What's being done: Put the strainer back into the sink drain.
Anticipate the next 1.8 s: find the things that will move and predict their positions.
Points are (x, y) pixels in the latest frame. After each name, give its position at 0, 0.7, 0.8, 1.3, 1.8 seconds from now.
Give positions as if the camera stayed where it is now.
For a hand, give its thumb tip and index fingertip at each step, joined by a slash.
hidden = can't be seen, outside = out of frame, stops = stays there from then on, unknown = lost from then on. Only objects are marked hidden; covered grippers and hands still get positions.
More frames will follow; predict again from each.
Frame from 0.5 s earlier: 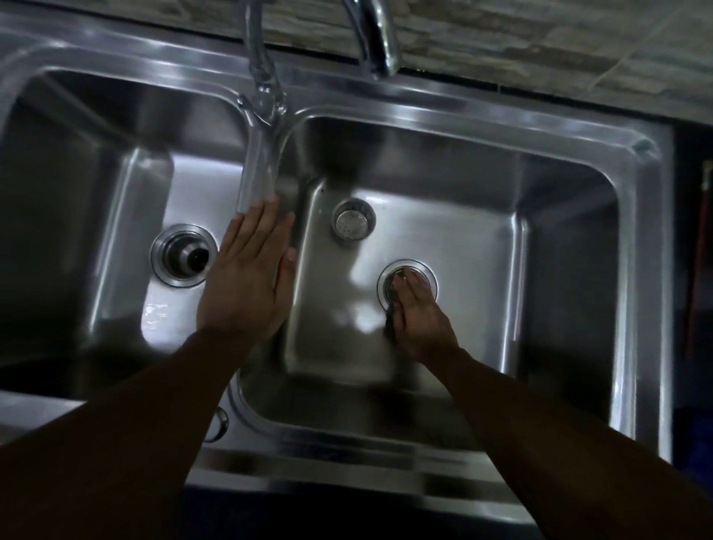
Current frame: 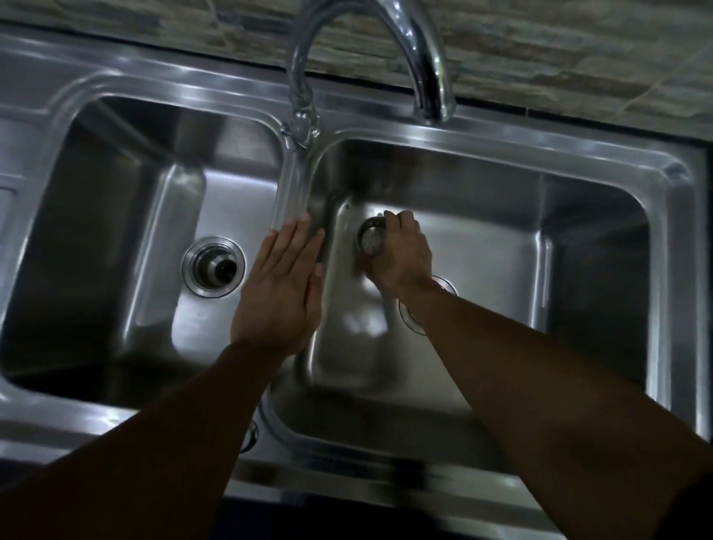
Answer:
small metal sink strainer basket: (374, 237) (327, 335) (274, 304) (109, 274) (130, 266)
left hand: (315, 267)/(317, 229) (209, 275)/(218, 230) (127, 266)/(142, 221) (3, 244)/(1, 199) (14, 245)/outside
right hand: (357, 260)/(386, 219) (326, 336)/(382, 274) (299, 312)/(343, 246) (166, 303)/(188, 238) (177, 294)/(190, 244)

